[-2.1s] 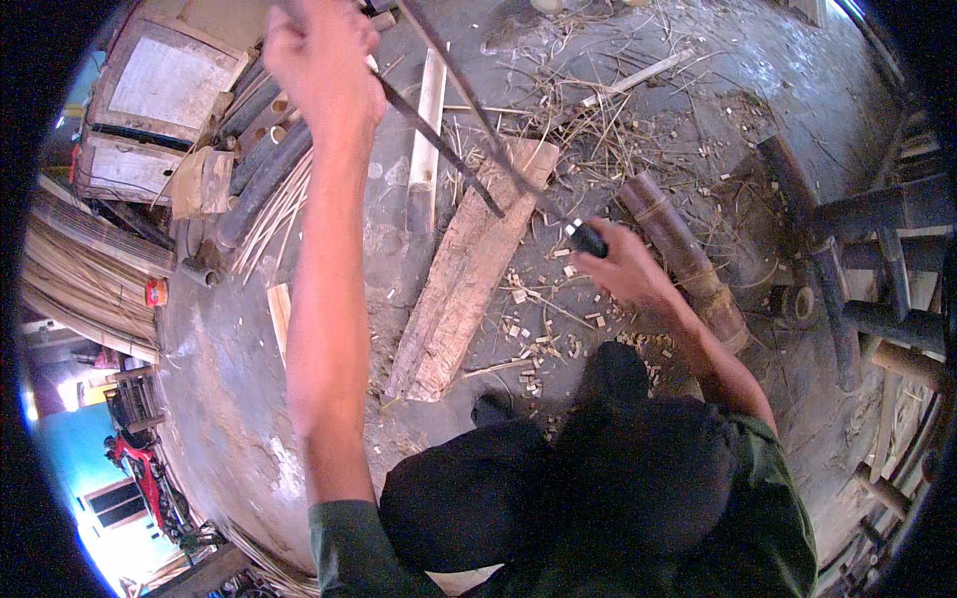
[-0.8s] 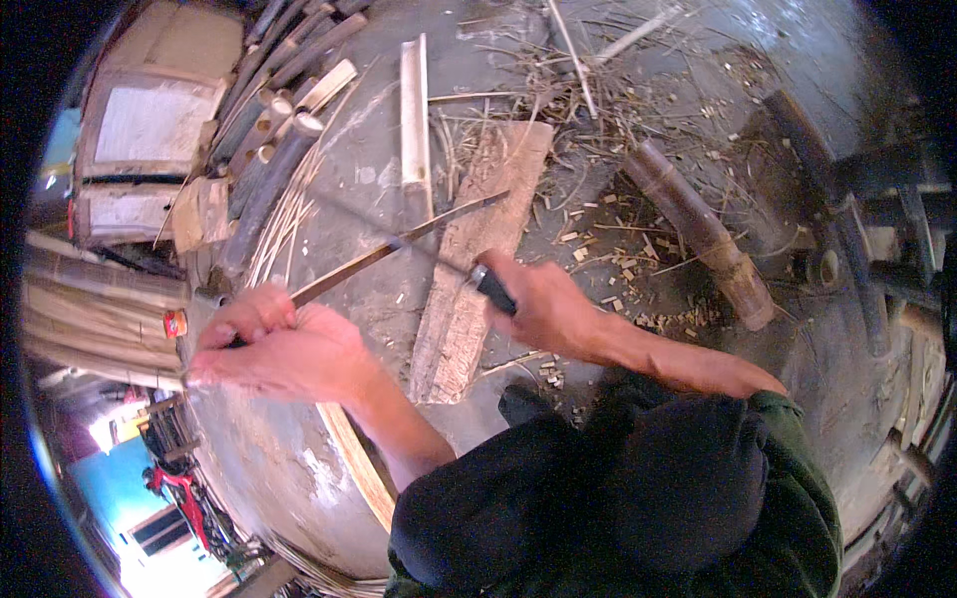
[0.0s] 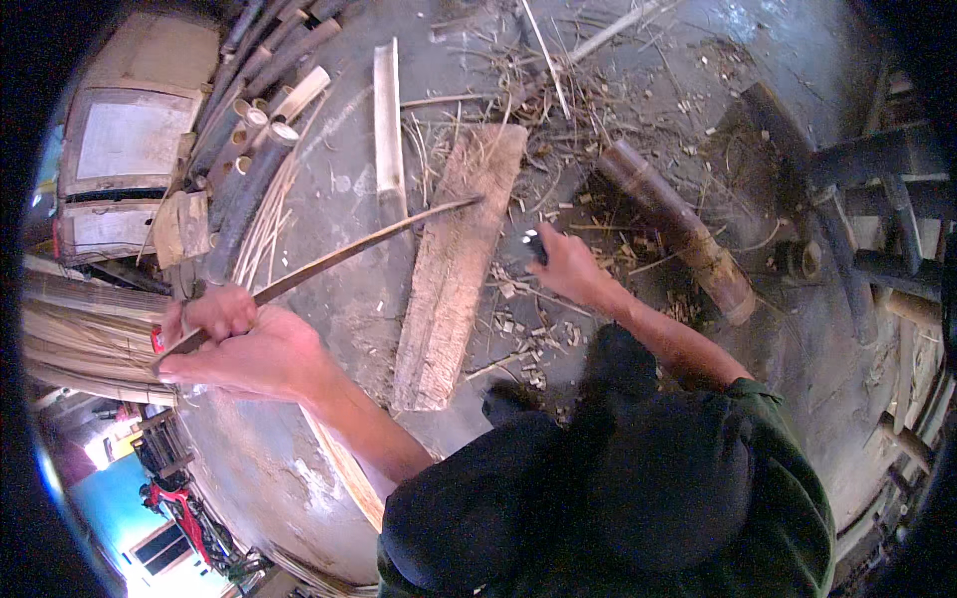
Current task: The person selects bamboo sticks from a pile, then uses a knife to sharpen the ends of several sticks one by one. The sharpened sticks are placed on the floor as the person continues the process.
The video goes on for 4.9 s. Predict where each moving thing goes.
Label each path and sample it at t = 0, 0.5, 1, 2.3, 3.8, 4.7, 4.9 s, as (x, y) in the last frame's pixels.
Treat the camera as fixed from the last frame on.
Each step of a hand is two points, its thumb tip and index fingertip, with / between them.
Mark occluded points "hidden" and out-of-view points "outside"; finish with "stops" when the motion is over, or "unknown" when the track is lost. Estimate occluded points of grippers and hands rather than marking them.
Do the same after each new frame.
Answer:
long knife with black handle: (496, 214) (357, 269) (417, 235) (464, 229) (455, 209) (426, 227) (435, 220)
thin bamboo strip: (332, 259) (333, 262) (336, 264) (308, 264) (332, 249) stops
left hand: (150, 367)/(181, 306) (172, 358)/(226, 335) (172, 361)/(216, 344) (149, 341)/(202, 311) (162, 308)/(219, 302) (168, 363)/(222, 318) (162, 372)/(211, 322)
right hand: (532, 269)/(538, 243) (456, 324)/(441, 282) (477, 300)/(470, 265) (509, 281)/(509, 252) (504, 262)/(505, 234) (507, 269)/(506, 241) (511, 266)/(514, 241)

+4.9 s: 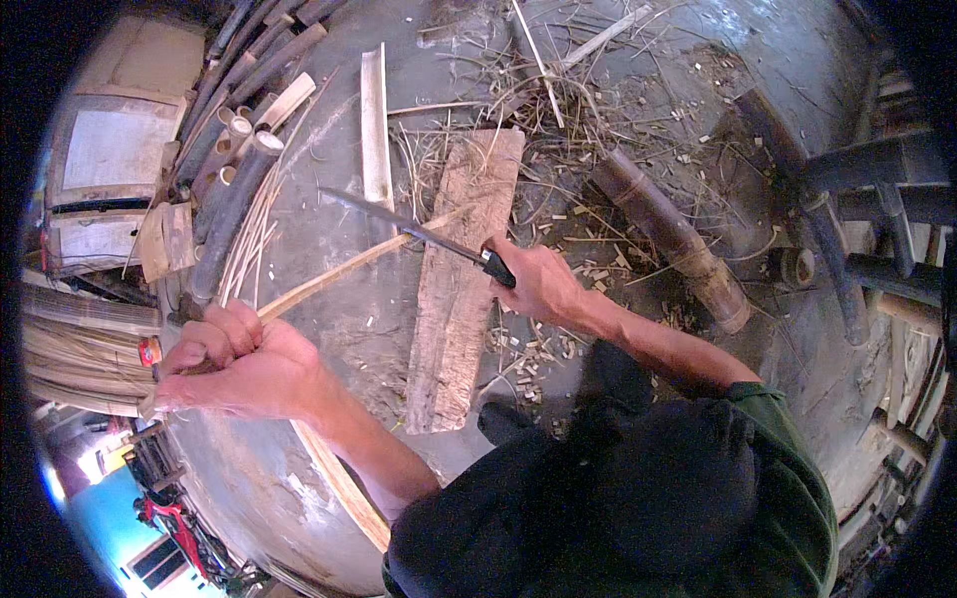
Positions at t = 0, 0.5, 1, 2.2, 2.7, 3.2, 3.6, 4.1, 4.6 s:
long knife with black handle: (422, 233) (340, 286) (392, 244) (440, 230) (330, 299) (427, 219) (468, 234) (460, 207) (474, 232)
left hand: (147, 416)/(193, 360) (153, 401)/(215, 366) (150, 380)/(214, 360) (128, 355)/(190, 331) (138, 373)/(190, 343) (139, 373)/(196, 352) (140, 371)/(197, 348) (153, 371)/(192, 354) (151, 360)/(195, 347)
right hand: (501, 278)/(503, 253) (458, 336)/(444, 294) (478, 309)/(468, 273) (512, 280)/(517, 253) (464, 321)/(456, 283) (490, 286)/(487, 255) (508, 267)/(511, 244) (498, 273)/(496, 245) (509, 269)/(515, 248)

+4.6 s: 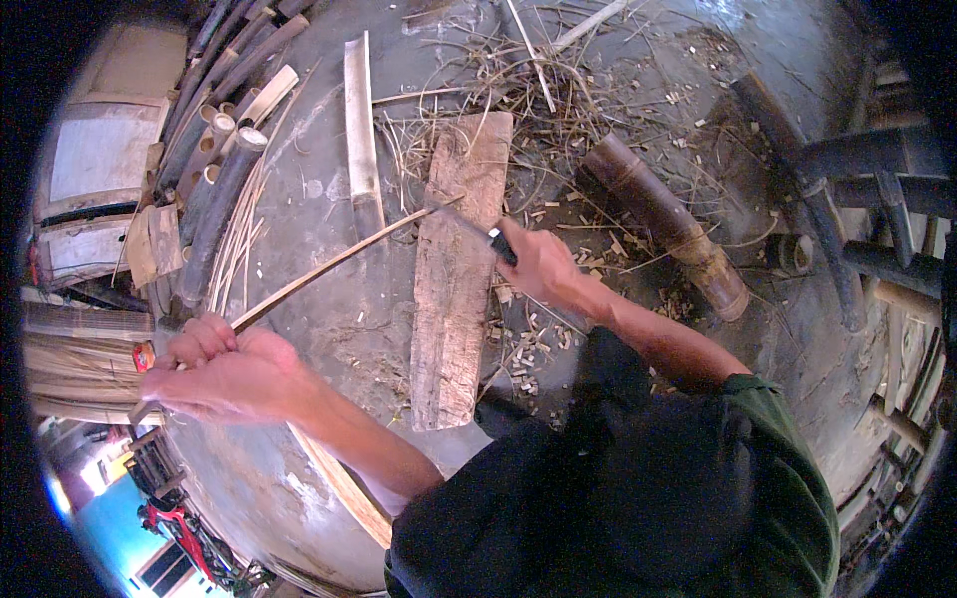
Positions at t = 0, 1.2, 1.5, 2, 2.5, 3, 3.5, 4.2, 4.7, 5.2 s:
long knife with black handle: (467, 223) (487, 203) (464, 212) (475, 201) (426, 236) (437, 157) (421, 306) (427, 301) (417, 282) (486, 112)
thin bamboo strip: (307, 278) (309, 280) (303, 289) (262, 255) (398, 287) (439, 324) (419, 289) (425, 288) (427, 287) (434, 324)
left hand: (140, 379)/(184, 361) (146, 400)/(181, 357) (147, 395)/(185, 349) (358, 217)/(350, 203) (409, 296)/(403, 267) (456, 379)/(451, 347) (428, 335)/(429, 307) (449, 337)/(449, 309) (449, 337)/(451, 310) (444, 377)/(455, 352)
right hand: (503, 260)/(509, 238) (518, 254)/(521, 230) (512, 264)/(516, 238) (520, 248)/(525, 228) (504, 252)/(500, 218) (516, 166)/(521, 144) (501, 277)/(501, 258) (503, 281)/(507, 259) (503, 269)/(511, 247) (524, 149)/(534, 133)

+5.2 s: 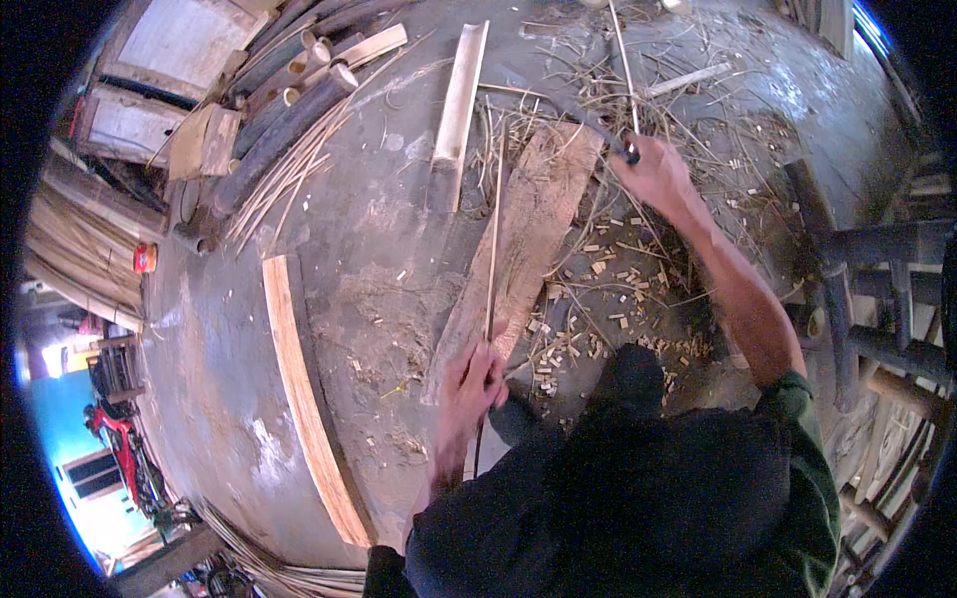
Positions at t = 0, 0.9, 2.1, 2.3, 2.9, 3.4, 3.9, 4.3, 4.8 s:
long knife with black handle: (588, 124) (481, 271) (590, 125) (509, 181) (569, 142) (530, 151) (589, 130) (575, 220) (463, 243)
thin bamboo strip: (490, 292) (491, 277) (511, 288) (487, 285) (476, 279) (500, 293) (335, 203) (359, 172) (406, 214)
left hand: (487, 345)/(500, 326) (485, 314)/(492, 290) (487, 368)/(505, 349) (475, 337)/(495, 319) (473, 357)/(485, 334) (487, 360)/(496, 328) (414, 279)/(416, 257) (458, 171)/(463, 165) (207, 258)/(292, 238)
right hand: (611, 165)/(620, 156) (563, 269)/(571, 252) (614, 175)/(624, 167) (573, 214)/(587, 202) (595, 177)/(603, 163) (584, 203)/(593, 193) (608, 200)/(615, 193) (599, 275)/(604, 244) (527, 296)/(532, 255)

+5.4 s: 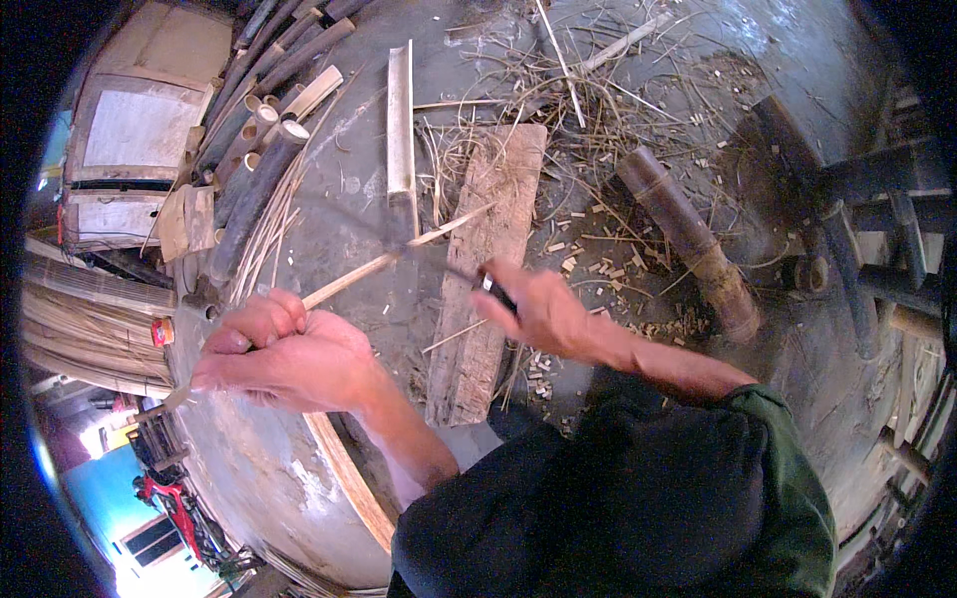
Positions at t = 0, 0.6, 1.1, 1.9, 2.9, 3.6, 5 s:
long knife with black handle: (411, 251) (462, 231) (407, 249) (470, 215) (512, 221) (472, 203) (504, 225)
thin bamboo strip: (344, 281) (351, 270) (346, 258) (338, 276) (341, 254) (333, 253) (328, 262)
left hand: (191, 374)/(258, 345) (195, 375)/(260, 337) (177, 355)/(245, 325) (193, 377)/(249, 339) (202, 320)/(262, 305) (195, 302)/(255, 303) (192, 313)/(249, 309)
right hand: (481, 306)/(494, 282) (490, 286)/(500, 264) (493, 274)/(506, 259) (511, 264)/(527, 254) (519, 253)/(536, 249) (509, 255)/(525, 246) (525, 253)/(543, 248)

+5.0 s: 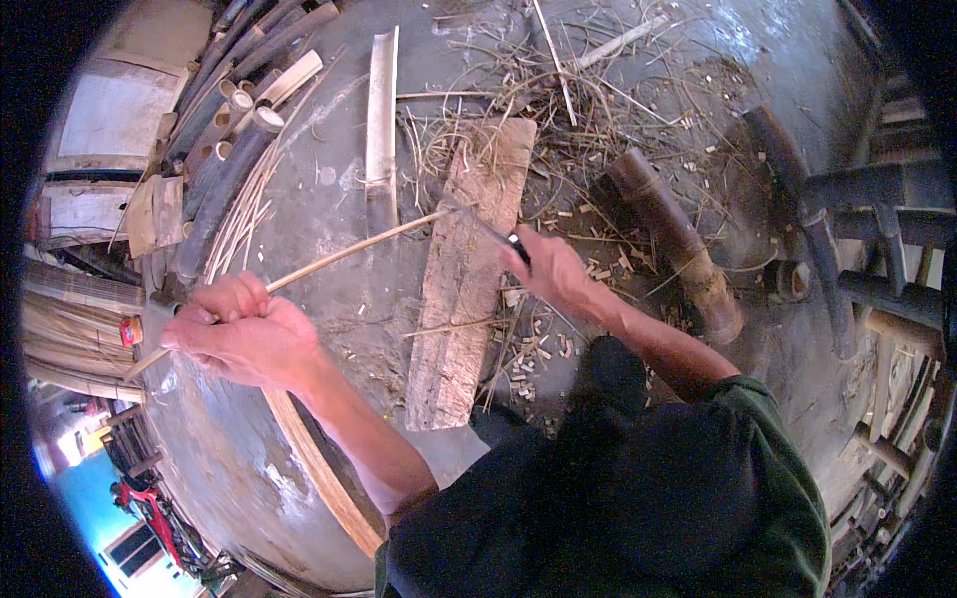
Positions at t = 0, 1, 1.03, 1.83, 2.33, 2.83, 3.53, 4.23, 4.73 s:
long knife with black handle: (483, 224) (490, 211) (494, 212) (501, 214) (508, 196) (520, 200) (543, 239) (493, 225) (501, 216)
thin bamboo strip: (302, 272) (314, 295) (311, 294) (333, 305) (316, 306) (302, 311) hidden hidden hidden
thin bamboo strip: (556, 58) (556, 58) (556, 58) (556, 58) (556, 58) (556, 58) (556, 58) (542, 39) (550, 65)
left hand: (155, 339)/(217, 329) (171, 370)/(228, 362) (170, 372)/(227, 363) (196, 395)/(245, 376) (401, 253)/(395, 240) (310, 285)/(320, 281) (406, 195)/(393, 197) (580, 122)/(566, 130) (547, 204)/(544, 198)
right hand: (505, 254)/(524, 249) (519, 253)/(535, 249) (517, 252)/(534, 248) (530, 250)/(549, 251) (548, 241)/(557, 246) (556, 245)/(569, 256) (550, 267)/(560, 252) (535, 289)/(545, 258) (534, 285)/(544, 250)

